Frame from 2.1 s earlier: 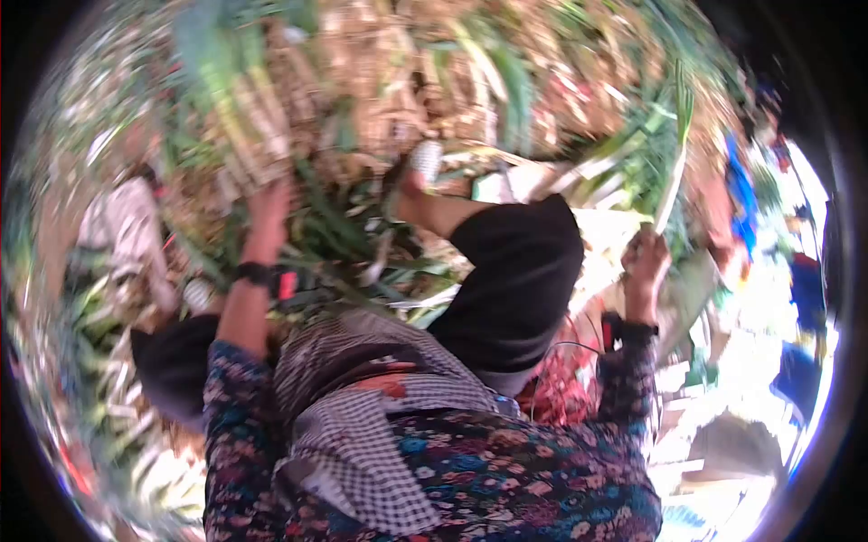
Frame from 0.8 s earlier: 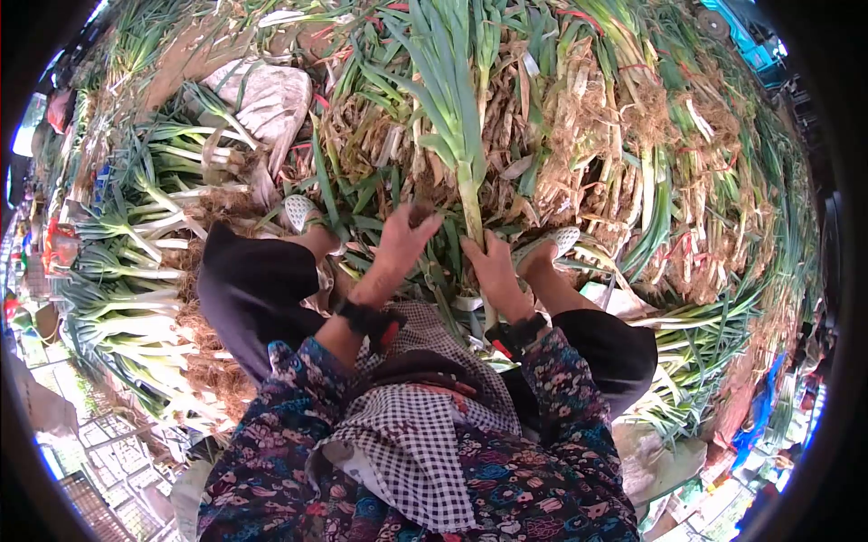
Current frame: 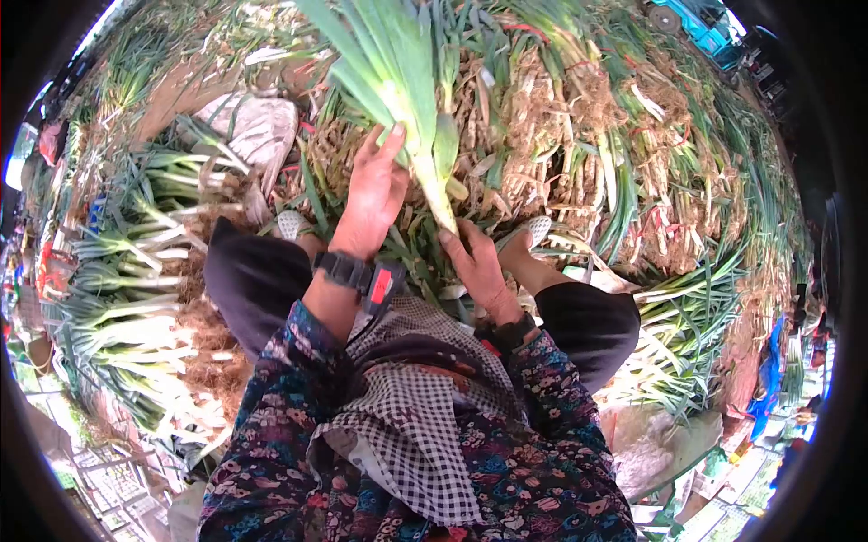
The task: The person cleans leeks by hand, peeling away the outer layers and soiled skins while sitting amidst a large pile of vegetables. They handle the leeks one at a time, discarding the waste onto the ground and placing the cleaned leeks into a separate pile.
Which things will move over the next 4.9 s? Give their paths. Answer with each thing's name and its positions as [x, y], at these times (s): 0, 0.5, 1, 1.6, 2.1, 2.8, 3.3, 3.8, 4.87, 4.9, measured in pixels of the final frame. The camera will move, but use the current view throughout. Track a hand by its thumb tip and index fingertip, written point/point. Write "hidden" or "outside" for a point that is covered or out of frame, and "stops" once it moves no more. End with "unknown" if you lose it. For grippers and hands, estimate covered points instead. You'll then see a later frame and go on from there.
leek with broad green leaves: [423, 163] [421, 174] [435, 132] [456, 175] [445, 136] [455, 143] [426, 131] [312, 127] [311, 125] [303, 125]
green outer leek leaf with sheath: hidden hidden hidden hidden hidden hidden [460, 305] [461, 274] hidden hidden
left hand: [394, 131]/[399, 119] [382, 150]/[391, 136] [385, 106]/[388, 94] [424, 166]/[436, 150] [429, 171]/[437, 162] [458, 171]/[446, 163] [400, 120]/[413, 115] [265, 92]/[288, 92] [282, 64]/[310, 85] [272, 67]/[300, 85]
right hand: [440, 238]/[446, 228] [449, 216]/[450, 201] [425, 266]/[428, 242] [446, 268]/[457, 261] [435, 279]/[438, 292] [441, 247]/[451, 239] [432, 254]/[430, 254] [500, 300]/[497, 289] [411, 276]/[424, 275] [412, 283]/[425, 284]

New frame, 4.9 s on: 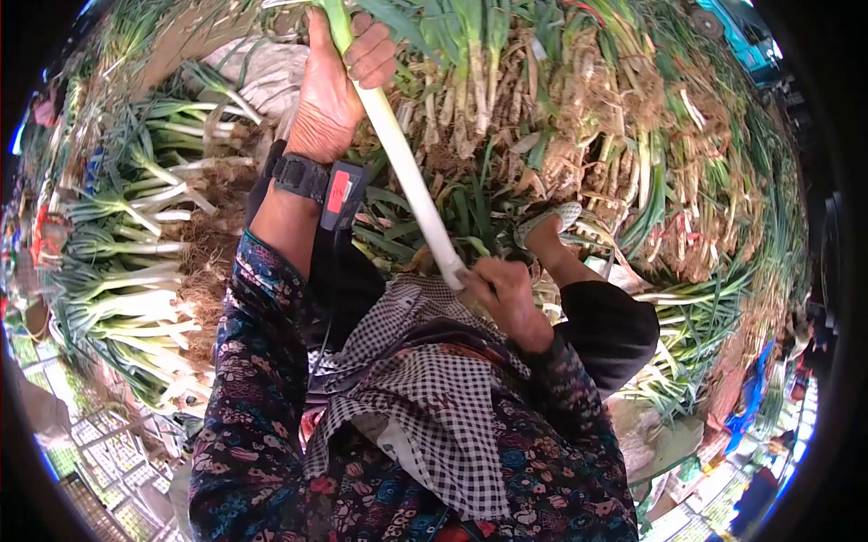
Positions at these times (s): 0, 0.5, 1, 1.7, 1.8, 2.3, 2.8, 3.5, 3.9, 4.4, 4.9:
leek with broad green leaves: [368, 88] [323, 80] [286, 74] [230, 37] [170, 79] [146, 187] [154, 156] [154, 156] [154, 156] [154, 156] hidden
leek with long blue-green leaves: hidden hidden hidden hidden hidden hidden hidden hidden [451, 35] [475, 42] [509, 111]
dry beige strip of leek skin: hidden [207, 125] [207, 125] [207, 125] [207, 125] [207, 125] [209, 126] [329, 166] hidden hidden hidden
left hand: [320, 5]/[359, 33] [244, 33]/[288, 36] [220, 41]/[267, 25] [271, 86]/[271, 80] [179, 72]/[178, 76] [152, 177]/[145, 174] [214, 144]/[210, 143] [340, 160]/[354, 156] [425, 127]/[431, 131] [489, 116]/[479, 113] [503, 216]/[488, 204]
right hand: [463, 281]/[476, 282] [472, 207]/[475, 189] [506, 340]/[502, 327] [369, 269]/[369, 228] [384, 269]/[377, 242] [429, 269]/[429, 258] [419, 254]/[420, 250] [416, 249]/[418, 246] [456, 217]/[457, 214] [461, 230]/[460, 227] [504, 173]/[488, 179]

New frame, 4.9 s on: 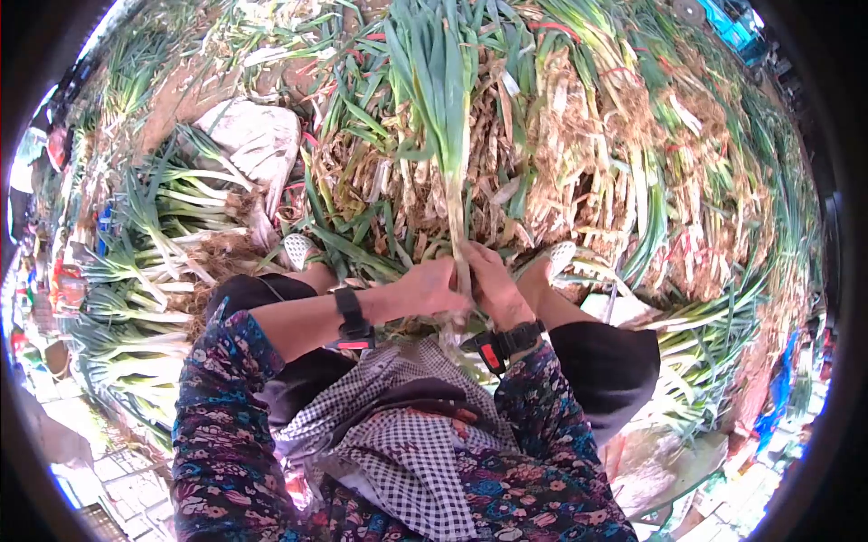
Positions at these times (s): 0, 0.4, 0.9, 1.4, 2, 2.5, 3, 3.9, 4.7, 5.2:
leek with long blue-green leaves: [453, 183] [478, 217] [519, 141] [535, 157] [548, 261] [461, 249] [454, 237] [467, 208] [439, 189] [457, 188]
left hand: [466, 289]/[452, 276] [458, 195]/[461, 192] [468, 232]/[466, 219] [555, 172]/[539, 140] [483, 179]/[462, 152] [444, 218]/[436, 207] [429, 207]/[421, 196] [381, 284]/[386, 253] [470, 231]/[468, 226] [456, 257]/[478, 245]
right hand: [465, 242]/[452, 248] [466, 318]/[470, 310] [509, 331]/[480, 310] [496, 318]/[522, 303] [498, 379]/[499, 355] [462, 376]/[467, 356] [460, 364]/[472, 339] [469, 308]/[472, 295] [451, 337]/[451, 330] [459, 372]/[453, 371]

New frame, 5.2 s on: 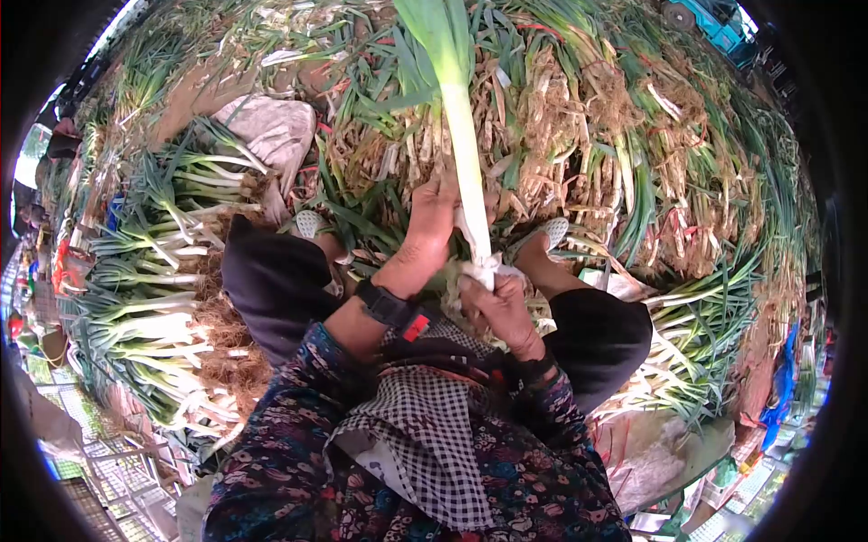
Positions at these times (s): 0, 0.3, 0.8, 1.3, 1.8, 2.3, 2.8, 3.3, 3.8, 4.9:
leek with long blue-green leaves: [457, 108] [432, 122] [398, 170] [382, 162] [343, 153] [211, 158] hidden hidden hidden hidden
leek with a thick stalk: hidden hidden hidden hidden hidden hidden [423, 105] [440, 107] [453, 173] [456, 164]
yellow-green leek leaf with white skin: hidden hidden [450, 254] [561, 303] [500, 276] [481, 262] [488, 259] [506, 250] [518, 244] [518, 244]
left hand: [458, 172]/[475, 171] [396, 126]/[415, 126] [373, 113]/[413, 126] [341, 105]/[381, 112] [300, 107]/[334, 109] [167, 121]/[183, 123] [239, 105]/[243, 99] [457, 162]/[445, 175] [442, 239]/[437, 252] [439, 167]/[425, 154]
right hand: [464, 279]/[458, 280] [455, 265]/[458, 257] [440, 203]/[419, 209] [529, 341]/[521, 345] [478, 310]/[480, 285] [456, 309]/[459, 305] [425, 311]/[430, 306] [453, 273]/[457, 273] [449, 237]/[448, 241] [448, 311]/[445, 304]

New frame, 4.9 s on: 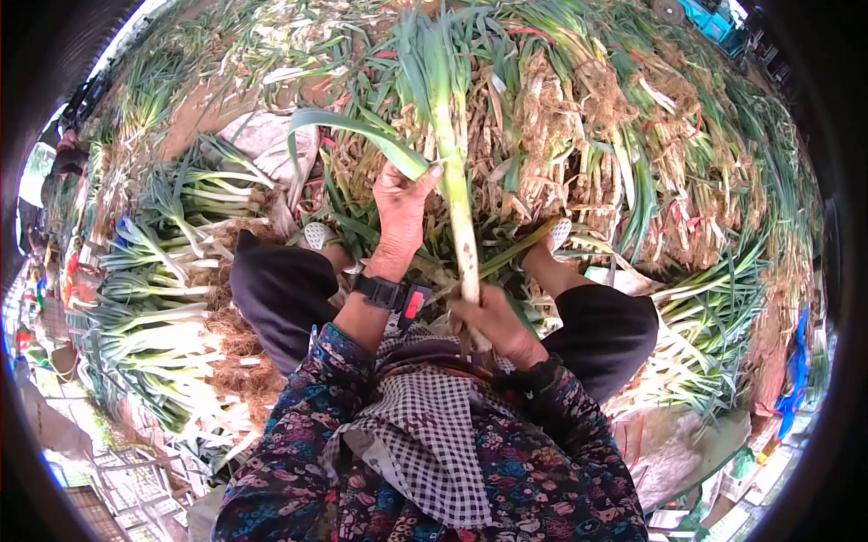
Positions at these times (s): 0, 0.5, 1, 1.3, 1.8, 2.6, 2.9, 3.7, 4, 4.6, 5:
leek with a thick stalk: [452, 165] [482, 135] [458, 141] [461, 139] [480, 137] [477, 152] [479, 151] [455, 152] [443, 146] [357, 138] [338, 127]
green leek leaves with translucent skin: [387, 145] [453, 235] [456, 205] [462, 200] [484, 264] hidden hidden [520, 281] [491, 281] [498, 342] [506, 328]
left hand: [436, 169]/[423, 158] [439, 201]/[441, 207] [457, 143]/[438, 132] [455, 137]/[440, 136] [498, 265]/[500, 255] [472, 162]/[461, 157] [491, 208]/[484, 200] [525, 278]/[518, 267] [415, 134]/[434, 135] [331, 89]/[348, 97] [297, 87]/[311, 84]
right hand: [452, 307]/[450, 301] [479, 258]/[483, 246] [460, 282]/[472, 270] [466, 283]/[480, 272] [478, 273]/[487, 260] [480, 279]/[492, 264] [482, 279]/[492, 265] [489, 265]/[497, 246] [475, 261]/[476, 248] [494, 343]/[493, 318] [512, 333]/[510, 322]

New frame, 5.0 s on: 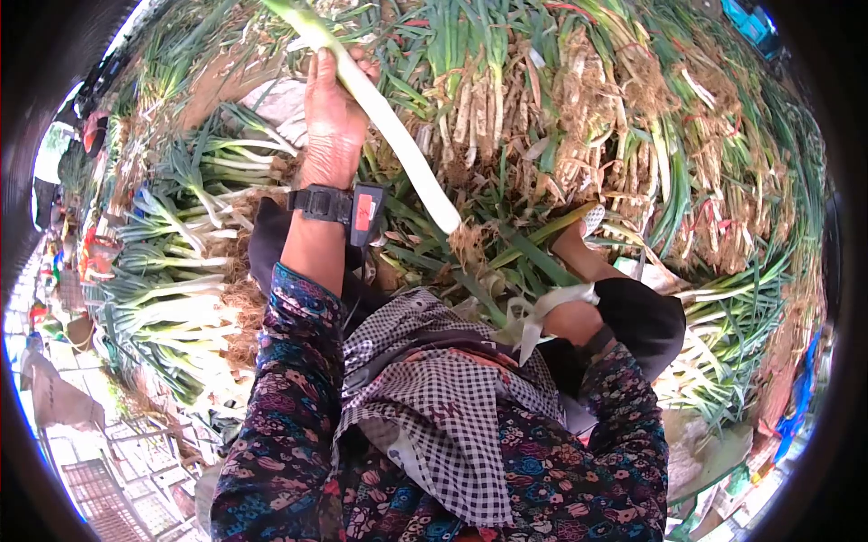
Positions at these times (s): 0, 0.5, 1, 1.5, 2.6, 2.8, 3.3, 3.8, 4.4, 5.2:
leek with a thick stalk: [366, 95] [357, 117] [355, 141] [349, 158] hidden hidden hidden hidden hidden hidden
leek with pale green leaves: hidden hidden hidden hidden hidden hidden [481, 73] [513, 161] [442, 117] [487, 108]
green leek leaves with translucent skin: [532, 314] [482, 283] hidden hidden [438, 264] [438, 264] hidden hidden hidden hidden
left hand: [320, 51]/[337, 48] [304, 87]/[336, 79] [301, 110]/[333, 105] [288, 113]/[328, 85] [222, 97]/[225, 91] [434, 97]/[431, 99] [497, 136]/[491, 141] [503, 234]/[502, 229] [407, 82]/[444, 72] [481, 127]/[461, 105]
right hand: [539, 323]/[537, 310] [421, 192]/[425, 183] [418, 195]/[420, 188] [485, 247]/[482, 241] [451, 273]/[455, 270] [462, 259]/[465, 263] [521, 192]/[516, 198] [516, 150]/[502, 158] [537, 246]/[541, 243] [489, 247]/[494, 243]

